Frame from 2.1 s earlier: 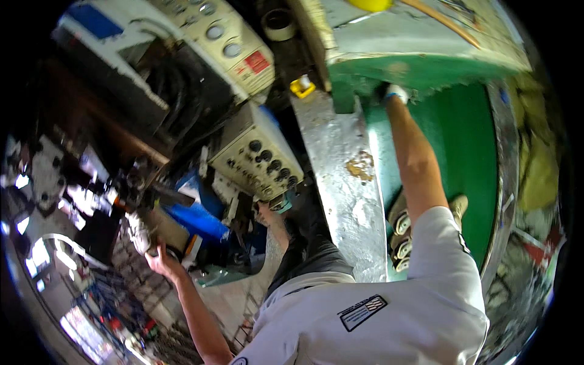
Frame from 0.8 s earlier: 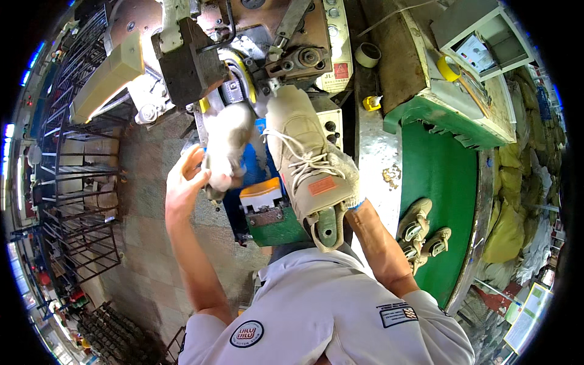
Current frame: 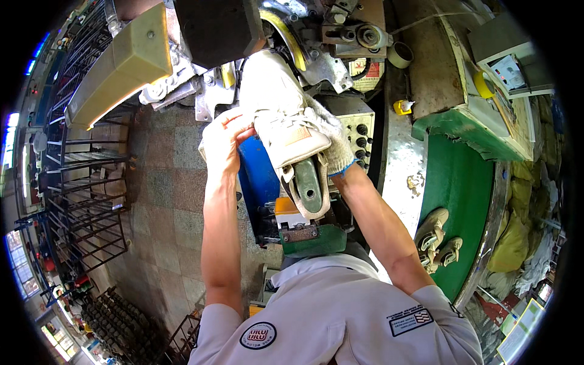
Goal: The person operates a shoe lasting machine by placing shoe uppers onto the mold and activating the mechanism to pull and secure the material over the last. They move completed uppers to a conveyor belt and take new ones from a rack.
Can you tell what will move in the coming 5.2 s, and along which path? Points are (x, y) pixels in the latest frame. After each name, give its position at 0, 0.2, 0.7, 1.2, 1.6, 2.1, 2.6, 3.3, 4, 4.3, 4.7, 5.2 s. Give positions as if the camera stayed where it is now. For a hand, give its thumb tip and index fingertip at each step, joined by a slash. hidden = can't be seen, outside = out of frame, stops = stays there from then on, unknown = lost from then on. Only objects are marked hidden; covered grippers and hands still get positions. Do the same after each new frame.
beige lace-up shoe on a last: hidden hidden hidden hidden hidden (252, 220) (384, 214) (436, 211) (436, 218) stops
beige lace-up shoe on a last: (285, 132) (280, 127) (274, 128) (276, 127) (278, 138) (278, 138) (278, 138) (272, 131) (308, 165) (403, 205) (441, 241) (444, 245)
left hand: (247, 119)/(244, 110) (246, 114)/(242, 107) (254, 130)/(268, 124) (263, 132)/(272, 126) (281, 205)/(289, 201) (253, 240)/(244, 231) (263, 208)/(259, 200) (296, 162)/(263, 155) (273, 214)/(289, 187) (360, 220)/(367, 220) (420, 160)/(434, 171) (480, 163)/(490, 173)
right hand: (308, 112)/(299, 100) (302, 106)/(294, 97) (298, 112)/(291, 112) (315, 113)/(308, 111) (393, 181)/(387, 172) (384, 178)/(373, 163) (409, 179)/(382, 163) (429, 199)/(440, 196) (408, 184)/(374, 166) (450, 191)/(434, 173) (465, 223)/(459, 227) (470, 218)/(454, 192)

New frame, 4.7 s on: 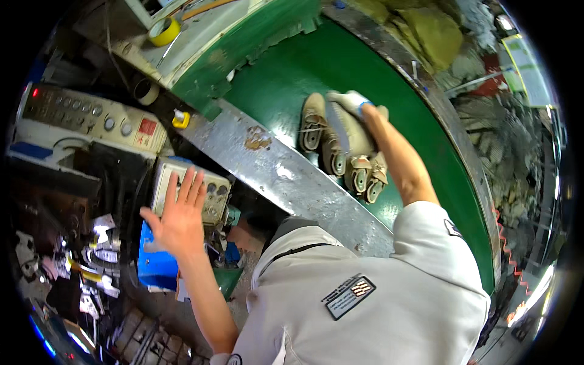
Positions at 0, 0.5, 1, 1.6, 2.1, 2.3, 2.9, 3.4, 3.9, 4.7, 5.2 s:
beige lace-up shoe on a last: (349, 130) (366, 121) (366, 121) (366, 121) (366, 121) (366, 121) (366, 121) hidden hidden hidden hidden
left hand: (140, 210)/(177, 172) (119, 176)/(174, 111) (121, 319)/(96, 226) (105, 329)/(81, 281) (169, 283)/(168, 280) (170, 285)/(169, 281) (163, 317)/(159, 307) (177, 249)/(186, 265) (185, 238)/(189, 241) (174, 243)/(182, 245) (182, 244)/(183, 236)
right hand: (330, 98)/(337, 105) (249, 140)/(233, 133) (162, 247)/(152, 218) (168, 295)/(153, 263) (194, 253)/(201, 252) (189, 258)/(201, 259) (195, 240)/(193, 232) (200, 270)/(191, 257) (207, 241)/(202, 241) (193, 240)/(191, 227) (201, 236)/(194, 232)

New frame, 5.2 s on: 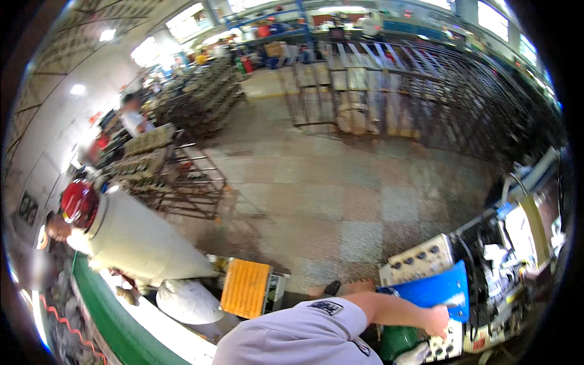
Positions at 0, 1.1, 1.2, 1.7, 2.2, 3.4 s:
left hand: (435, 336)/(435, 338) (255, 216)/(254, 219) (245, 225)/(243, 227) (243, 174)/(243, 178) (224, 143)/(226, 147) (154, 104)/(159, 104)
right hand: (421, 344)/(427, 341) (356, 233)/(359, 234) (348, 219)/(351, 220) (285, 137)/(288, 140) (276, 137)/(279, 138) (183, 97)/(181, 94)

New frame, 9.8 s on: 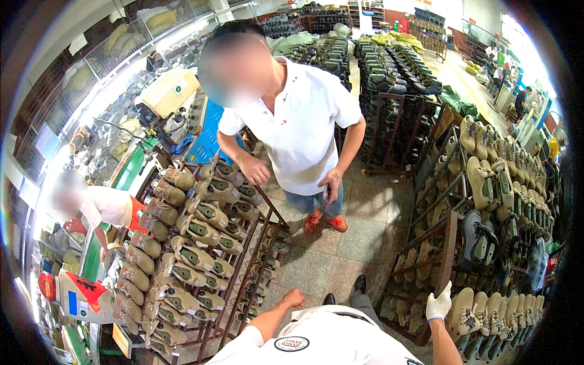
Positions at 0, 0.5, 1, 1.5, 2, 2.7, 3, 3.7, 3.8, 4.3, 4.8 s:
left hand: (302, 299)/(303, 302) (301, 302)/(302, 306) (298, 313)/(299, 316) (290, 337)/(291, 340) (285, 346)/(287, 349) (279, 364)/(277, 364) outside (284, 364)/outside outside (285, 364)/outside (280, 364)/(278, 364)
right hand: (434, 295)/(453, 280) (434, 294)/(453, 279) (433, 293)/(452, 279) (432, 293)/(451, 279) (434, 291)/(453, 277) (435, 286)/(452, 276) (435, 286)/(452, 277) (444, 280)/(461, 269) (443, 273)/(458, 262) (446, 267)/(459, 257) (438, 286)/(455, 273)

